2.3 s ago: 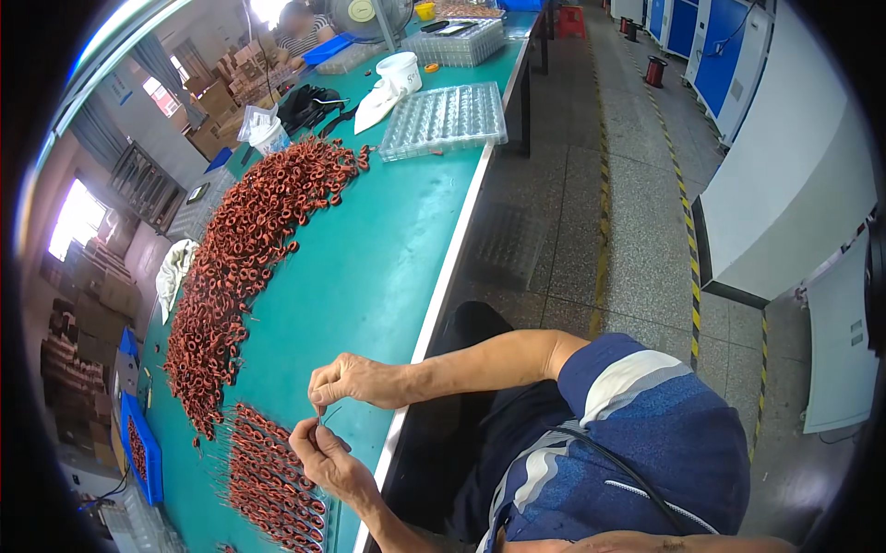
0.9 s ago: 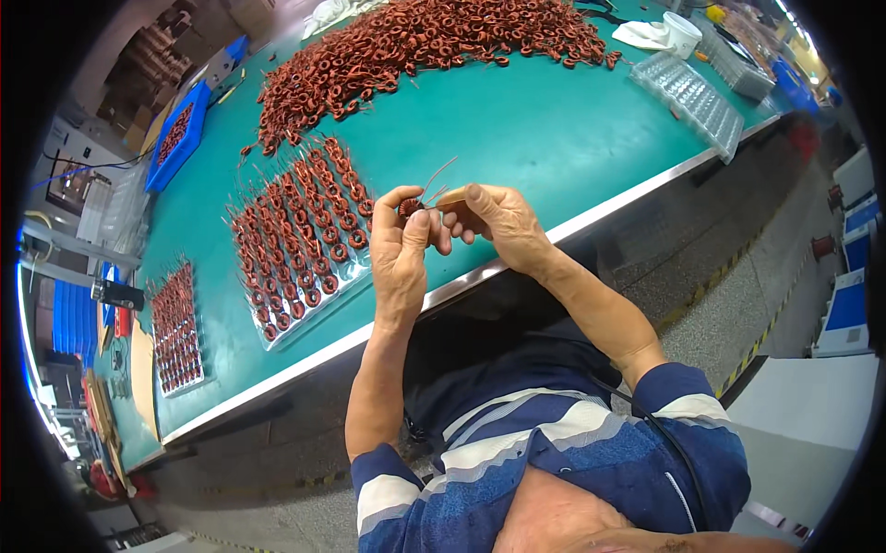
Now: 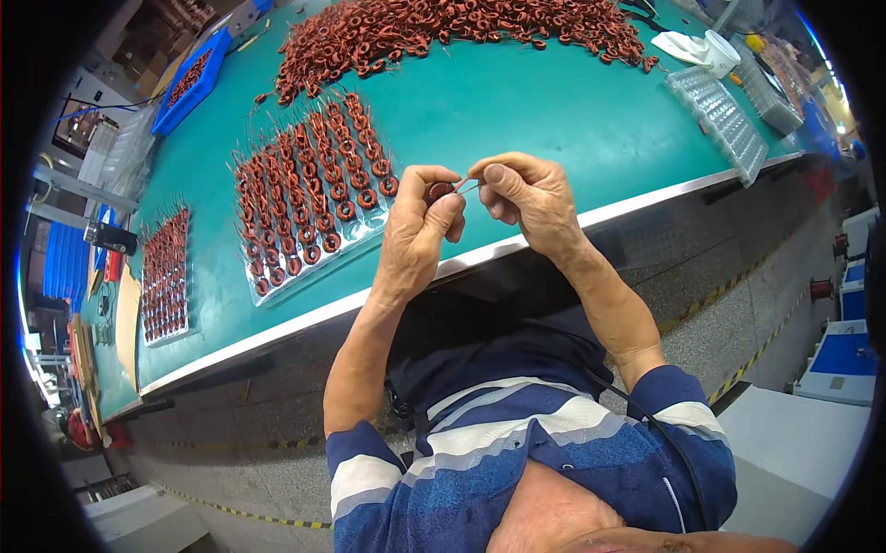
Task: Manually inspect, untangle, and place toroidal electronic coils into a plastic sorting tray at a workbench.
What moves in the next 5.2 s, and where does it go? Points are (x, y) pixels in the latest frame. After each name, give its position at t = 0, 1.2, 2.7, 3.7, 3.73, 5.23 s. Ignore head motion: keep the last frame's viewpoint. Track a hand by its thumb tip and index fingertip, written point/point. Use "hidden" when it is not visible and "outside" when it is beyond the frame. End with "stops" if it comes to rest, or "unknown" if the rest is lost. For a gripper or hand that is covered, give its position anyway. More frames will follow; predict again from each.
copper-wound toroidal coil: (440, 195) (451, 221) (464, 190) (348, 235) stops
left hand: (457, 195)/(456, 182) (465, 220)/(477, 208) (460, 187)/(473, 174) (378, 271)/(371, 259) (381, 272)/(375, 261) (399, 215)/(419, 202)
right hand: (492, 167)/(471, 174) (483, 187)/(478, 200) (478, 177)/(469, 166) (348, 220)/(341, 190) (348, 195)/(344, 167) (430, 211)/(430, 175)

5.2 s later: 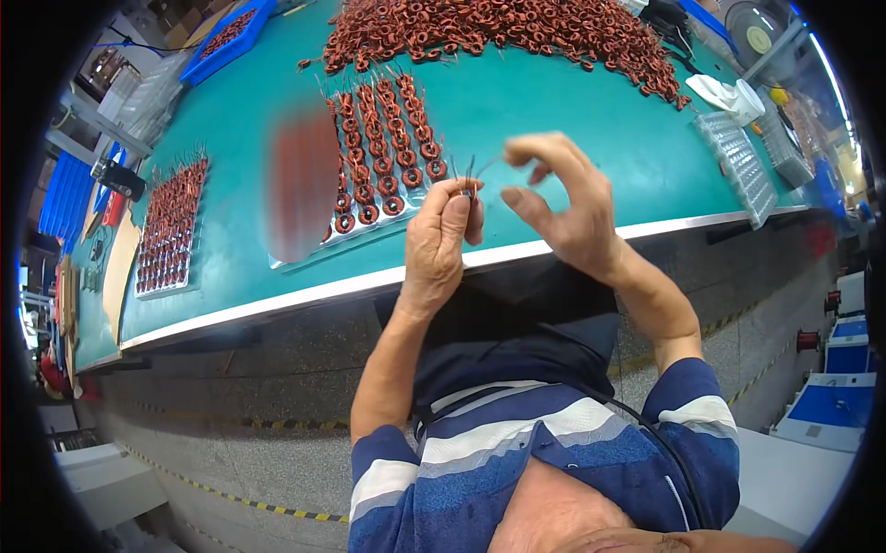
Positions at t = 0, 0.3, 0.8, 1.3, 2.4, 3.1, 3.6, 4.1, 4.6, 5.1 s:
copper-wound toroidal coil: (467, 199) (487, 214) (495, 211) (488, 202) (478, 200) (488, 199) (474, 223) stops
left hand: (459, 192)/(475, 185) (482, 213)/(494, 208) (509, 222)/(493, 191) (495, 208)/(487, 178) (485, 202)/(492, 187) (494, 205)/(493, 182) (472, 217)/(485, 216) (475, 217)/(483, 213) (484, 231)/(480, 203) (473, 245)/(477, 229)
right hand: (496, 193)/(502, 158) (484, 194)/(485, 189) (504, 185)/(494, 194) (514, 210)/(521, 197) (517, 164)/(504, 173) (525, 189)/(513, 197) (498, 195)/(492, 194) (505, 200)/(503, 199) (499, 200)/(496, 221) (493, 212)/(496, 228)

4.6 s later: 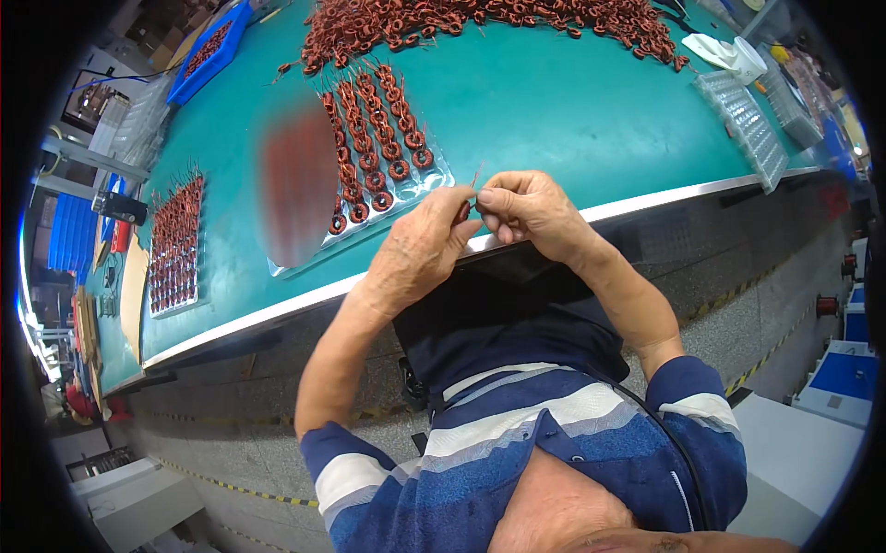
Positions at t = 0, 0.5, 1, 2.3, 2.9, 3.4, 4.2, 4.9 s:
copper-wound toroidal coil: (462, 212) (464, 212) (457, 203) (442, 234) (401, 190) stops
copper-wound toroidal coil: hidden hidden hidden hidden hidden (437, 33) (474, 167) (489, 205)
left hand: (473, 219)/(465, 192) (465, 234)/(466, 218) (478, 218)/(455, 197) (457, 229)/(452, 218) (383, 240)/(374, 228) (399, 249)/(397, 239) (478, 173)/(475, 157) (504, 208)/(492, 184)
right hand: (485, 186)/(485, 207) (480, 199)/(487, 214) (484, 188)/(487, 204) (465, 202)/(464, 192) (402, 172)/(396, 157) (441, 37)/(442, 32) (512, 160)/(493, 142) (505, 189)/(501, 178)

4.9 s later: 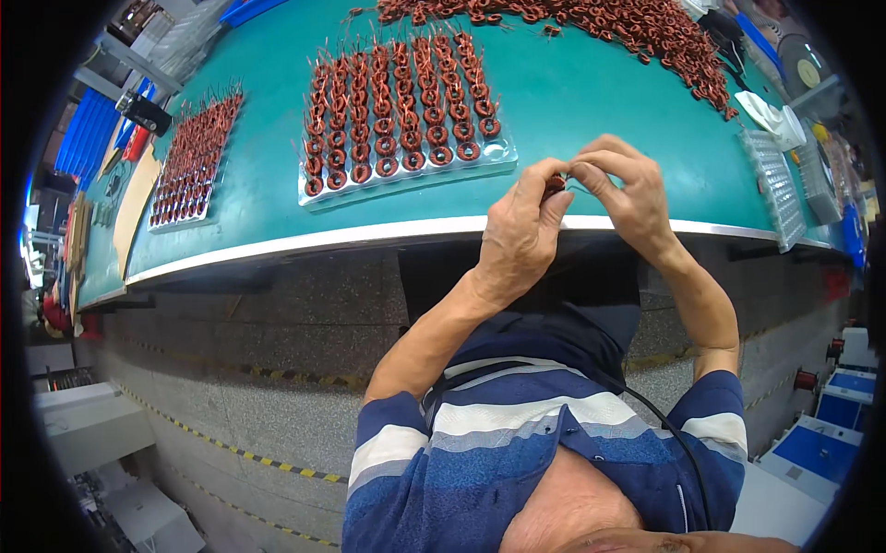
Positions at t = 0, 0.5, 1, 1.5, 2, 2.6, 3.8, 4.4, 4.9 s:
copper-wound toroidal coil: (555, 184) (539, 170) (528, 164) (505, 165) (516, 170) (513, 195) (517, 210) (511, 202) (521, 195)
left hand: (569, 190)/(564, 164) (553, 181)/(552, 154) (541, 172)/(538, 153) (522, 161)/(524, 158) (531, 176)/(534, 157) (530, 191)/(529, 185) (530, 206)/(537, 188) (522, 198)/(529, 195) (533, 197)/(525, 168)
right hand: (575, 172)/(571, 163) (570, 173)/(571, 164) (569, 153)/(569, 157) (542, 159)/(547, 160) (550, 173)/(539, 175) (555, 165)/(548, 180) (545, 190)/(543, 178) (549, 176)/(545, 172) (560, 179)/(550, 193)

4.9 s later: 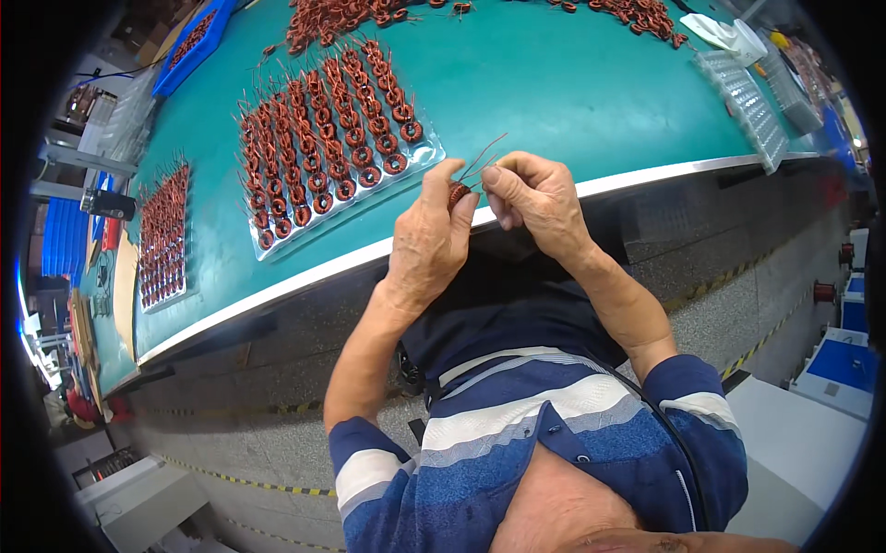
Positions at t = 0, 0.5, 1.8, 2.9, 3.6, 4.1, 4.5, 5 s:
copper-wound toroidal coil: (457, 195) (454, 207) (441, 195) (421, 151) stops
copper-wound toroidal coil: (461, 8) (461, 8) hidden (470, 17) (485, 94) (454, 146) (418, 138) (453, 163)
left hand: (469, 194)/(453, 166) (470, 229)/(457, 191) (447, 193)/(442, 179) (419, 206)/(414, 196) (454, 176)/(445, 142) (462, 154)/(455, 132) (396, 138)/(431, 137) (481, 166)/(472, 142)
right hand: (489, 169)/(486, 185) (482, 185)/(482, 201) (455, 163)/(453, 164) (484, 20)/(476, 15) (488, 83)/(490, 92) (474, 140)/(461, 148) (475, 128)/(476, 111) (490, 129)/(491, 135)

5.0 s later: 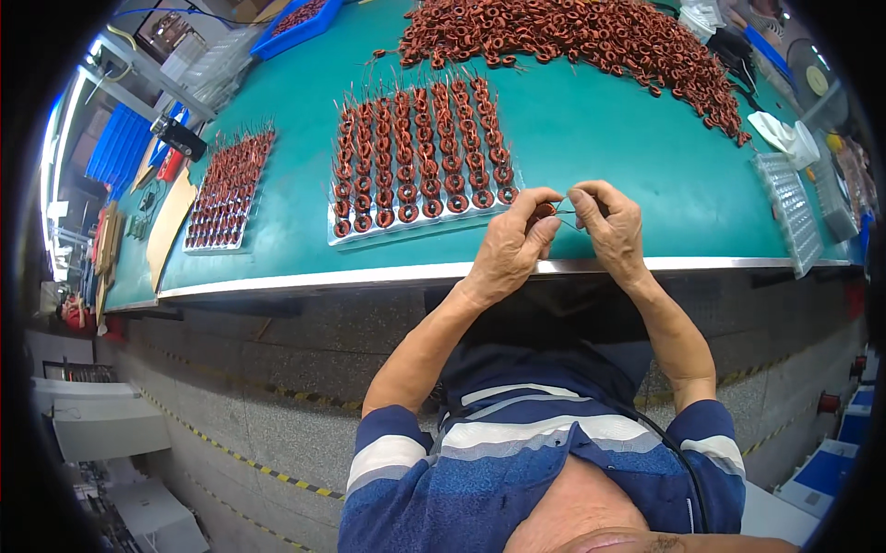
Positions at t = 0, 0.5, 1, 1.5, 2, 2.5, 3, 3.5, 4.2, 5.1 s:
copper-wound toroidal coil: (544, 213) (536, 193) (534, 210) (525, 211) (531, 218) (535, 226) (548, 238) (534, 233) (532, 221) (537, 226)
left hand: (559, 221)/(556, 199) (547, 199)/(546, 180) (545, 205)/(551, 202) (530, 211)/(539, 201) (537, 221)/(541, 205) (545, 231)/(543, 210) (542, 227)/(552, 233) (539, 234)/(544, 238) (540, 222)/(536, 208) (546, 244)/(541, 215)
right hand: (573, 191)/(571, 196) (569, 212)/(576, 203) (590, 203)/(583, 198) (585, 179)/(560, 190) (581, 202)/(562, 215) (591, 205)/(562, 218) (578, 213)/(565, 216) (564, 236)/(555, 242) (560, 213)/(549, 233) (568, 219)/(565, 231)

